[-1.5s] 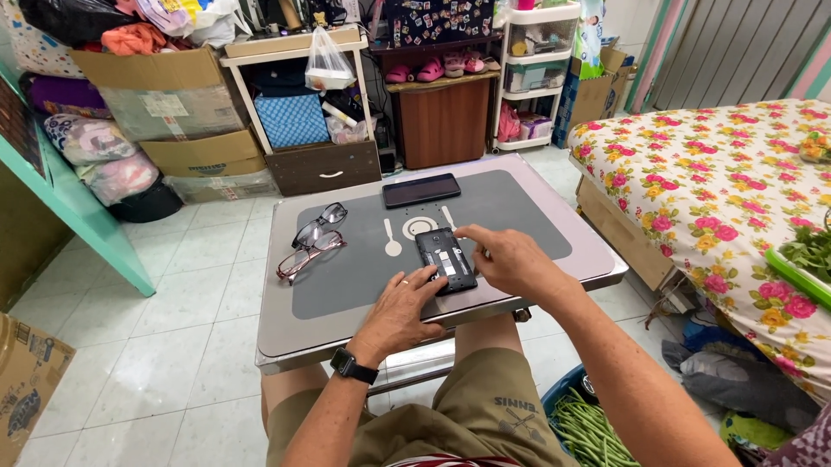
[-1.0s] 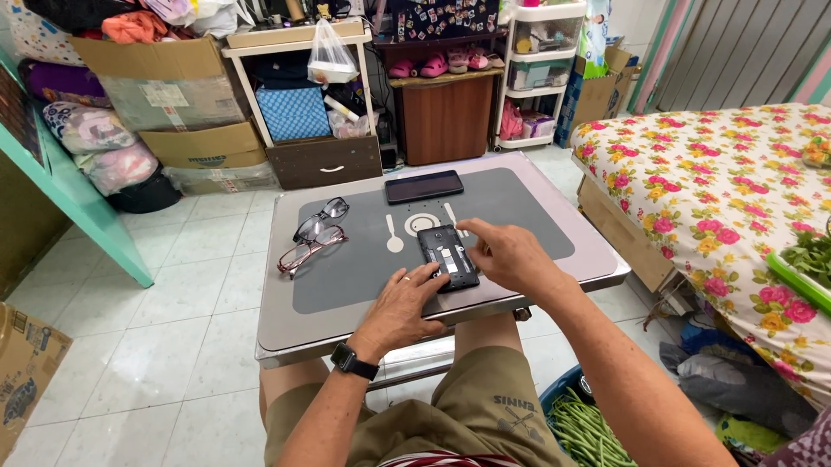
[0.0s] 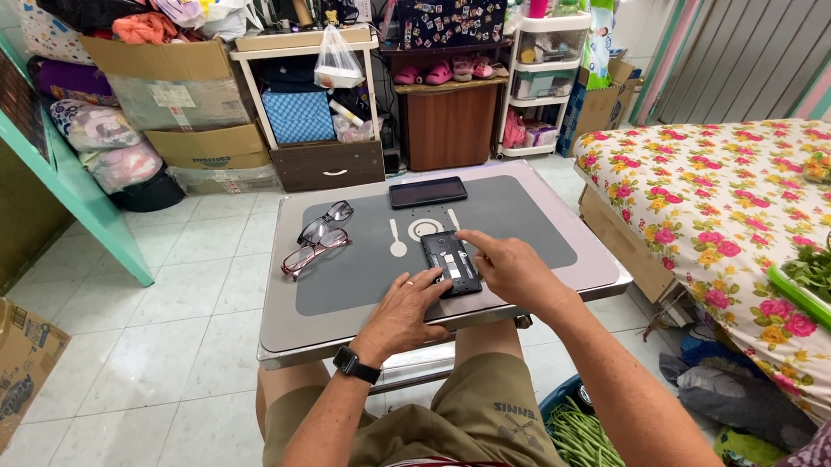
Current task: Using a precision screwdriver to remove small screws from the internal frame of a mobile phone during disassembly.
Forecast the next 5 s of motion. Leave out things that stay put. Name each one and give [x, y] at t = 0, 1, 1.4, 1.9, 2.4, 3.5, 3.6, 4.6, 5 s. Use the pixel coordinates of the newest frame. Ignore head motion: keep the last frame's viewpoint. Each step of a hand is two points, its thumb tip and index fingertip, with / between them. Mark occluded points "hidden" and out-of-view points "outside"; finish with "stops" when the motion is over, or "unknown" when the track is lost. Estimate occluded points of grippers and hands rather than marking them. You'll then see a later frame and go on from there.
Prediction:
left hand: [447, 337]/[453, 282] [445, 337]/[450, 282] [444, 338]/[450, 283] [443, 339]/[450, 283] [442, 336]/[449, 282] [442, 333]/[448, 283] [441, 333]/[447, 282] [441, 332]/[447, 282] [424, 318]/[449, 280]
right hand: [482, 260]/[457, 233] [474, 252]/[467, 236] [478, 260]/[457, 239] [475, 255]/[480, 255] [476, 248]/[462, 234] [478, 254]/[454, 230] [477, 253]/[458, 233] [472, 246]/[464, 231] [475, 251]/[458, 234]

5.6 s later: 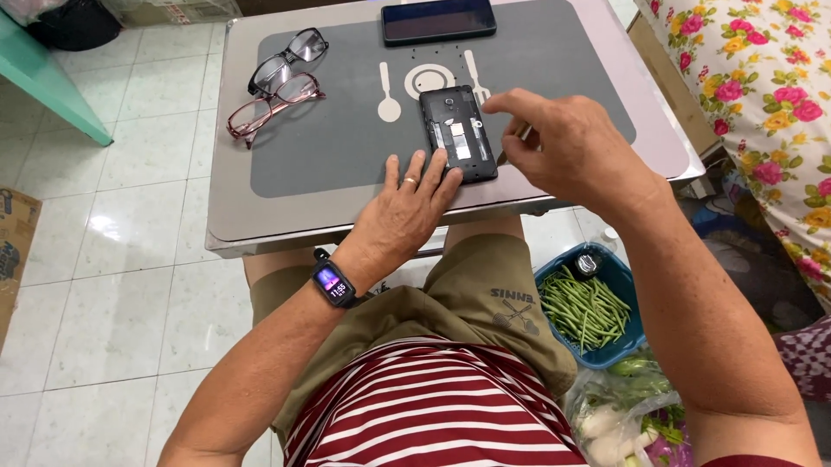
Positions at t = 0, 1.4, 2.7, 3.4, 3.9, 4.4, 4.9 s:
brass precision screwdriver: [515, 145] [515, 148] [486, 104] [489, 131] [494, 136] [488, 128] [489, 126]
left hand: [437, 202]/[458, 170] [437, 234]/[458, 166] [476, 160]/[443, 159] [446, 188]/[444, 164] [427, 185]/[460, 153] stops
right hand: [513, 138]/[485, 109] [506, 135]/[493, 108] [480, 142]/[478, 119] [504, 137]/[492, 128] [509, 146]/[495, 131] [503, 139]/[488, 118] [502, 138]/[489, 115]

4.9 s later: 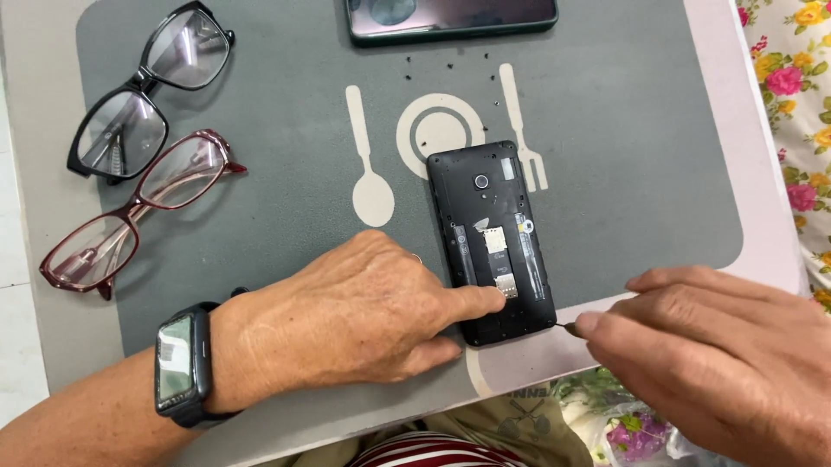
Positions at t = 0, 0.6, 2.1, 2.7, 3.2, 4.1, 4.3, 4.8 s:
brass precision screwdriver: [575, 330] [577, 333] [572, 343] [610, 342] [581, 346] [598, 336] hidden hidden
left hand: [447, 349]/[489, 296] [448, 338]/[504, 284] [454, 331]/[501, 282] [452, 334]/[501, 281] [458, 332]/[502, 286] [473, 117]/[464, 144] [468, 122]/[443, 133] [461, 104]/[466, 118]
right hand: [601, 361]/[582, 318] [610, 343]/[575, 309] [622, 362]/[581, 343] [587, 354]/[596, 300] [614, 349]/[585, 325] [632, 356]/[620, 334] [630, 355]/[618, 333] [611, 360]/[591, 343]

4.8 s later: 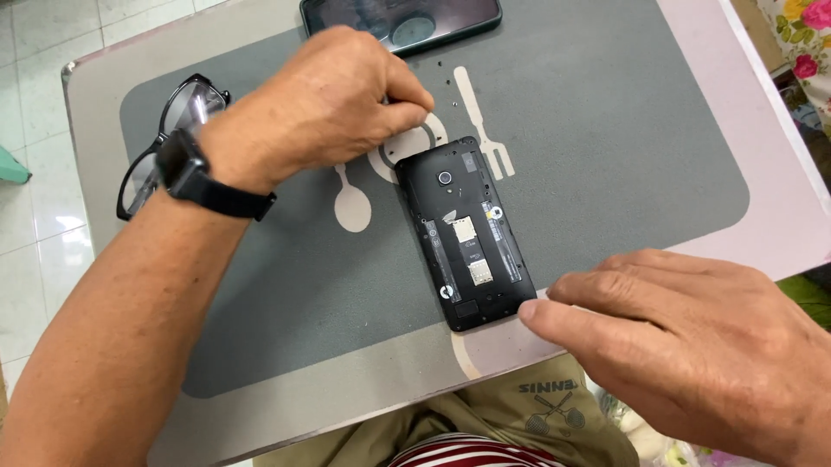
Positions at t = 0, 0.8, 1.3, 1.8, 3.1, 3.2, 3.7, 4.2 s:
brass precision screwdriver: hidden hidden [536, 307] [543, 308] [531, 314] [549, 313] [584, 301] [610, 291]
left hand: [413, 109]/[425, 120] [458, 304]/[460, 257] [457, 338]/[460, 264] [445, 326]/[437, 273] [457, 329]/[440, 262] [459, 328]/[436, 263] [457, 313]/[429, 263] [450, 307]/[426, 268]
right hand: [572, 325]/[535, 307] [549, 302]/[541, 287] [547, 321]/[542, 273] [570, 296]/[544, 276] [573, 326]/[530, 309] [578, 321]/[551, 293] [622, 312]/[592, 264] [654, 300]/[624, 256]

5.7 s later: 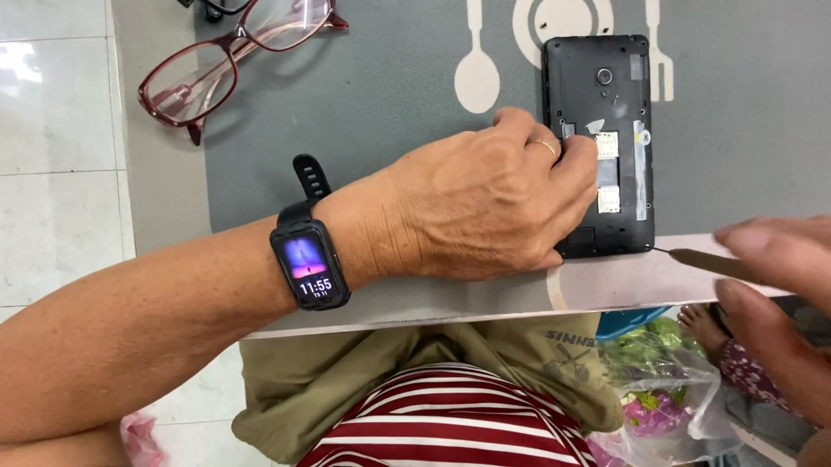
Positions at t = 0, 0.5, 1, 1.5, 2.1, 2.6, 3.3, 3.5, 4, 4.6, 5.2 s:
brass precision screwdriver: [714, 263] [704, 252] [705, 245] [708, 251] [688, 233] [684, 239] [727, 257] [692, 252] [703, 251] [707, 234] [698, 250]
right hand: [735, 298]/[732, 225] [730, 263]/[751, 210] [732, 253]/[724, 206] [766, 263]/[726, 222] [728, 273]/[694, 253] [702, 270]/[712, 233] [699, 259]/[758, 211] [763, 248]/[727, 235] [777, 251]/[732, 226] [791, 252]/[729, 234] [721, 274]/[734, 229]

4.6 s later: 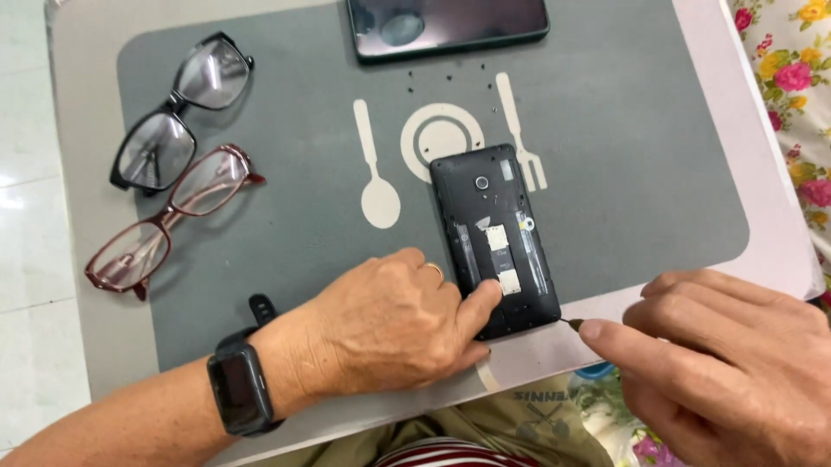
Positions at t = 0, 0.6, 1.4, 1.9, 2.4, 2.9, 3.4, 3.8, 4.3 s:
brass precision screwdriver: [576, 324] [582, 333] [585, 327] [571, 328] [569, 327] [573, 329] [596, 326] [592, 332] [584, 332]
left hand: [490, 347]/[477, 290] [460, 338]/[472, 294] [444, 348]/[459, 281] [439, 350]/[465, 279] [438, 346]/[459, 282] [443, 345]/[454, 278] [436, 332]/[428, 284] [457, 290]/[463, 252] [461, 309]/[452, 241]
right hand: [641, 331]/[588, 325] [606, 349]/[598, 316] [609, 326]/[609, 292] [604, 366]/[574, 337] [615, 357]/[568, 337] [618, 357]/[573, 299] [603, 329]/[609, 279] [625, 337]/[601, 296] [619, 343]/[605, 316]

